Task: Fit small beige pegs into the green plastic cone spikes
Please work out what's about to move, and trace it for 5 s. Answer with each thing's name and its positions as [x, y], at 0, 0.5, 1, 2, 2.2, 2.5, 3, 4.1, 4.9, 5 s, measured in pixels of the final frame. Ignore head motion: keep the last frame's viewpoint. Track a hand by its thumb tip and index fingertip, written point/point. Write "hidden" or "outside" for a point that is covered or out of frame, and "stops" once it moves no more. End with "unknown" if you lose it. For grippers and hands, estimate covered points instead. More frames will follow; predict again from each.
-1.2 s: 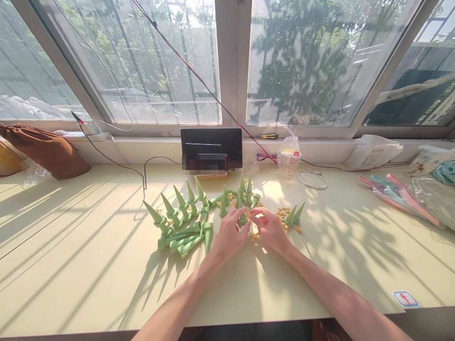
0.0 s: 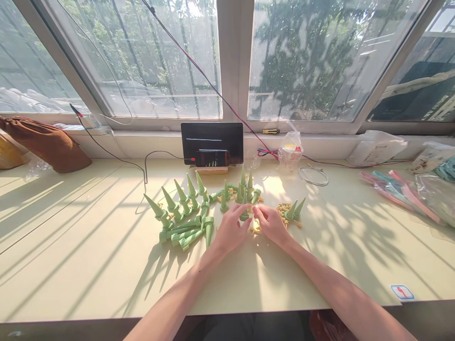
green plastic cone spike: [245, 215] [244, 214] [243, 216] [245, 218] [246, 215] [246, 208] [242, 206] [245, 209] [241, 206] [242, 206]
left hand: [250, 218]/[254, 207] [249, 217]/[252, 206] [250, 218]/[252, 207] [251, 220]/[255, 210] [251, 220]/[253, 203] [253, 217]/[247, 198] [253, 213]/[251, 214] stops
right hand: [254, 207]/[259, 221] [254, 208]/[253, 217] [252, 212]/[252, 215] [254, 209]/[260, 222] [255, 208]/[261, 223] [255, 207]/[262, 222] [252, 212]/[255, 224] [254, 211]/[263, 225] [251, 214]/[250, 223] [251, 214]/[251, 225]

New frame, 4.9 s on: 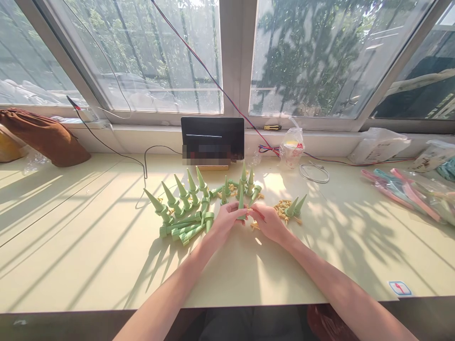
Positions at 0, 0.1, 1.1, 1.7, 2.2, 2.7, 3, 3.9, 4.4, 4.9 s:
right hand: [251, 210]/[249, 219] [251, 210]/[251, 221] [253, 208]/[263, 221] [250, 210]/[251, 220] [253, 211]/[264, 220] [253, 210]/[264, 221] [252, 210]/[252, 219] [253, 211]/[254, 221] [254, 211]/[261, 220] [254, 211]/[261, 221]

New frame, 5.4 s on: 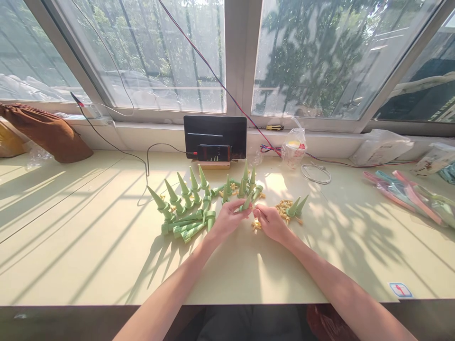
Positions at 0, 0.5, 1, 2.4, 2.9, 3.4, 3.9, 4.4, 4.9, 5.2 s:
green plastic cone spike: [247, 203] [249, 210] [251, 211] [242, 214] hidden hidden hidden [237, 200] stops
left hand: [255, 209]/[256, 209] [251, 212]/[255, 210] [239, 204]/[244, 199] [227, 196]/[232, 192] [241, 207]/[249, 202] [239, 204]/[241, 189] [241, 202]/[242, 199] [242, 202]/[242, 206] [240, 211]/[243, 205] [239, 211]/[243, 206]
right hand: [255, 209]/[260, 220] [254, 208]/[254, 207] [257, 206]/[260, 212] [245, 211]/[248, 215] unknown

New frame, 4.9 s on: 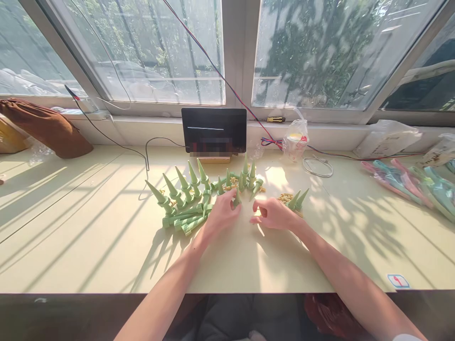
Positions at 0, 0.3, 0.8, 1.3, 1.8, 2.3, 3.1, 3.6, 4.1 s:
small beige peg: hidden [254, 214] [249, 210] [249, 210] hidden hidden hidden [248, 200] [248, 200]
left hand: [239, 205]/[243, 199] [239, 205]/[242, 200] [240, 208]/[244, 201] [242, 208]/[244, 203] [240, 207]/[243, 202] [240, 201]/[240, 206] [238, 195]/[234, 202] [242, 196]/[239, 204] [242, 196]/[240, 203]
right hand: [252, 221]/[258, 215] [253, 222]/[254, 215] [251, 213]/[252, 212] [251, 211]/[251, 211] [251, 209]/[253, 208] [253, 207]/[252, 207] [254, 201]/[254, 206] stops

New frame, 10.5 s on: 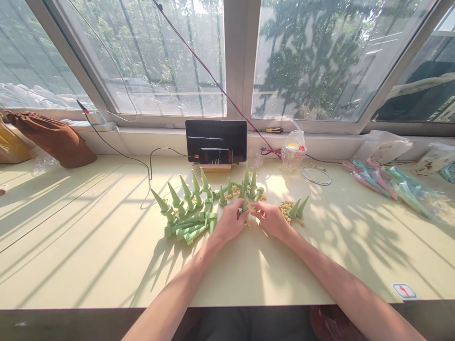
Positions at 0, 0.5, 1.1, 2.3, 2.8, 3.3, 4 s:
right hand: [253, 212]/[249, 209] [253, 213]/[250, 209] [254, 210]/[254, 217] [255, 208]/[256, 220] [255, 205]/[258, 220] [254, 211]/[252, 207] [253, 212]/[256, 218]

